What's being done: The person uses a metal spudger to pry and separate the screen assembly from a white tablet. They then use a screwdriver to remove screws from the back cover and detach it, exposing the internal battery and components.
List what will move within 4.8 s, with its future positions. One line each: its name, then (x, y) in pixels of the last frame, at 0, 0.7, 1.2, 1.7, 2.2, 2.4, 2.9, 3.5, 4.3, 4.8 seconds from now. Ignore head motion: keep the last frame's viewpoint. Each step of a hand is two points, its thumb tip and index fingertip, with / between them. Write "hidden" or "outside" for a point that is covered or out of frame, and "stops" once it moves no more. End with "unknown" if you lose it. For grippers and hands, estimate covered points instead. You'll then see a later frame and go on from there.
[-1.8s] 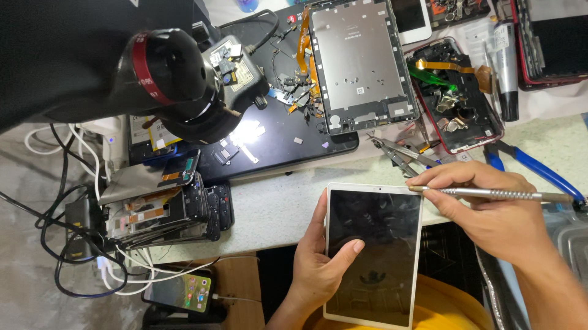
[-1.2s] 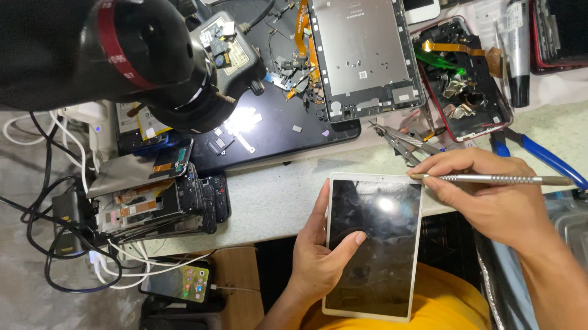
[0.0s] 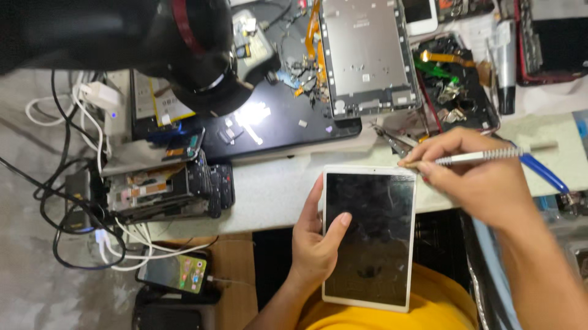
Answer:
silver metal pry tool: (478, 157) (501, 209) (464, 226) (468, 211) (460, 216) (446, 219) (432, 216) (477, 205) (445, 219) (460, 216)
right hand: (422, 167)/(426, 163) (445, 179)/(457, 173) (426, 182)/(446, 179) (437, 180)/(450, 176) (431, 185)/(447, 186) (418, 181)/(435, 182) (409, 179)/(422, 179) (435, 177)/(441, 174) (416, 179)/(431, 180) (422, 182)/(434, 180)

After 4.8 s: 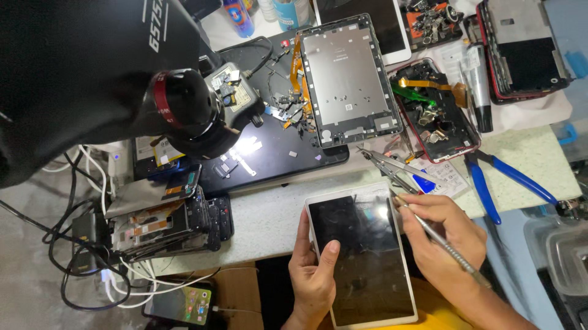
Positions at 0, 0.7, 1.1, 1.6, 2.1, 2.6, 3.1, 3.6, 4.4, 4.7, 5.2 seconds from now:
white tablet with thin bezel: (360, 256) (351, 246) (347, 220) (354, 184) (374, 54) (354, 70) (353, 74) (353, 76) (315, 92) (299, 94) (294, 100)
silver metal pry tool: (441, 240) (460, 231) (423, 232) (422, 186) (434, 45) (406, 62) (397, 69) (402, 68) (363, 77) (343, 82) (368, 156)
left hand: (334, 244)/(309, 210) (317, 229)/(290, 195) (324, 232)/(319, 199) (329, 210)/(330, 182) (329, 198)/(318, 174) (340, 156)/(333, 131) (330, 149)/(326, 132) (328, 151)/(321, 135) (317, 168)/(297, 145) (308, 162)/(295, 144) (298, 167)/(294, 145)
right hand: (404, 208)/(414, 207) (427, 226)/(415, 220) (389, 247)/(398, 253) (394, 206)/(400, 213) (408, 60)/(408, 67) (380, 79)/(391, 87) (374, 90)/(407, 96) (380, 88)/(393, 91) (342, 98)/(348, 102) (323, 106)/(332, 106) (383, 184)/(376, 167)

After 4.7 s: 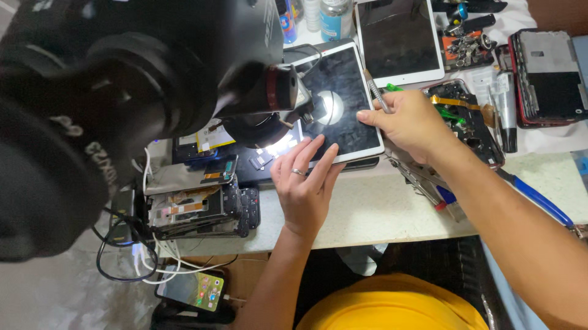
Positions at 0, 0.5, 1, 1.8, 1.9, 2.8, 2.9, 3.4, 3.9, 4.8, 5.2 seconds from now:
white iPad with dark back: (399, 39) (399, 39) (399, 39) (399, 39) (399, 39) (392, 46) (392, 47) (476, 67) (386, 254) (377, 299) outside
silver metal pry tool: (379, 96) (398, 166) (398, 174) (397, 186) stops
left hand: (341, 165)/(334, 147) (331, 169)/(333, 148) (325, 171)/(329, 147) (377, 210)/(379, 204) (377, 210)/(380, 204) (381, 206)/(379, 199) (380, 206)/(377, 201) (380, 211)/(377, 203) (330, 223)/(333, 201) (323, 252)/(325, 228) (294, 240)/(320, 205)
right hand: (359, 115)/(366, 117) (410, 193)/(405, 177) (392, 193)/(387, 177) (444, 48)/(445, 47) (440, 40)/(447, 42) (423, 52)/(434, 58) (427, 46)/(430, 51) (552, 65)/(541, 67) (443, 266)/(432, 254) (413, 272)/(411, 258) (434, 322)/(428, 311)

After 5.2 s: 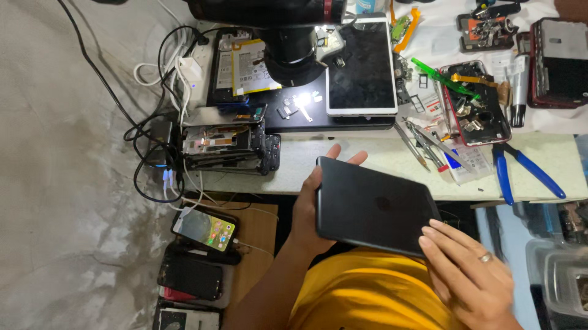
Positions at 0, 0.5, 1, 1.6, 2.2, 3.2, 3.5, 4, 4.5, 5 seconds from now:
white iPad with dark back: (377, 207) (373, 202) (347, 202) (339, 202) (341, 204) (365, 204) (365, 202) (364, 204) (365, 206) (364, 209)
silver metal pry tool: (412, 146) (412, 146) (412, 146) (412, 146) (408, 159) (481, 141) (482, 144) (478, 148) (477, 163) (474, 163)
left hand: (313, 169)/(338, 149) (327, 201)/(343, 201) (321, 209)/(327, 201) (301, 200)/(318, 195) (304, 203)/(327, 205) (349, 205)/(350, 207) (350, 204)/(351, 203) (349, 205)/(352, 206) (350, 208)/(351, 207) (350, 213)/(350, 211)
right hand: (431, 252)/(427, 237) (431, 191)/(422, 176) (454, 155)/(461, 128) (434, 167)/(434, 159) (419, 178)/(428, 174) (442, 142)/(437, 143) (442, 144)/(436, 144) (434, 151)/(430, 147) (431, 158)/(427, 153) (428, 157)/(423, 152)

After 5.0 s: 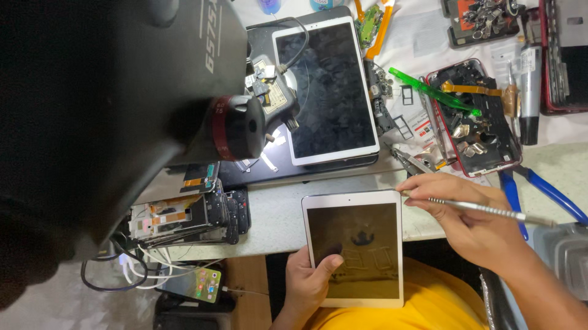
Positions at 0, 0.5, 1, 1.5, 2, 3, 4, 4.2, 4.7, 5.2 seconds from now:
white iPad with dark back: (354, 249) (355, 252) (353, 249) (353, 255) (337, 229) (338, 238) (333, 233) (333, 233) (345, 240) (353, 239)
silver metal pry tool: (479, 209) (476, 173) (476, 187) (467, 163) (493, 235) (486, 257) (473, 252) (471, 234) (470, 221) (486, 215)
left hand: (339, 256)/(339, 246) (339, 256)/(340, 246) (339, 255)/(340, 245) (339, 258)/(340, 249) (318, 245)/(323, 231) (337, 255)/(331, 236) (328, 253)/(324, 235) (330, 257)/(325, 233) (329, 257)/(335, 239) (361, 281)/(365, 272)
right hand: (421, 200)/(415, 195) (427, 191)/(417, 186) (422, 197)/(415, 188) (426, 187)/(417, 182) (452, 228)/(449, 218) (428, 245)/(421, 234) (421, 241)/(419, 231) (426, 236)/(419, 228) (436, 236)/(422, 236) (446, 224)/(436, 220)

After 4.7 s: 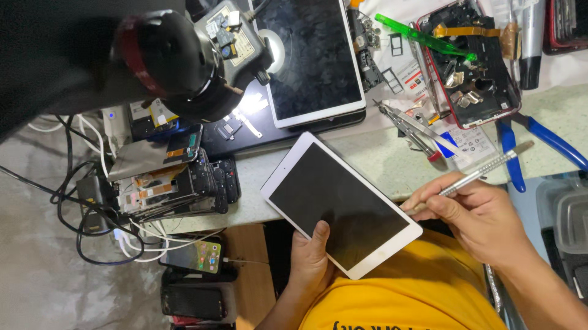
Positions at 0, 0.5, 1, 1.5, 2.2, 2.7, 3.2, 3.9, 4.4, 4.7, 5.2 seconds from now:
white iPad with dark back: (341, 205) (350, 205) (354, 208) (358, 208) (355, 208) (351, 214) (347, 220) (338, 230) (334, 234) (330, 238) (327, 239)
silver metal pry tool: (470, 178) (489, 171) (482, 165) (474, 169) (467, 170) (472, 180) (464, 185) (399, 158) (436, 37) outside outside
left hand: (323, 222)/(331, 205) (357, 245)/(363, 237) (322, 234)/(304, 215) (405, 211)/(407, 191) (422, 242)/(420, 193) (421, 252)/(414, 198) (416, 244)/(411, 203) (407, 244)/(400, 209) (404, 242)/(392, 213) (400, 236)/(387, 214) (397, 231)/(382, 212)
right hand: (434, 197)/(420, 197) (446, 184)/(436, 180) (441, 183)/(429, 181) (439, 191)/(426, 189) (437, 190)/(426, 194) (436, 199)/(425, 202) (432, 203)/(420, 204) (419, 183)/(412, 160) (448, 72)/(457, 51) (430, 12)/outside (415, 108)/(397, 66)

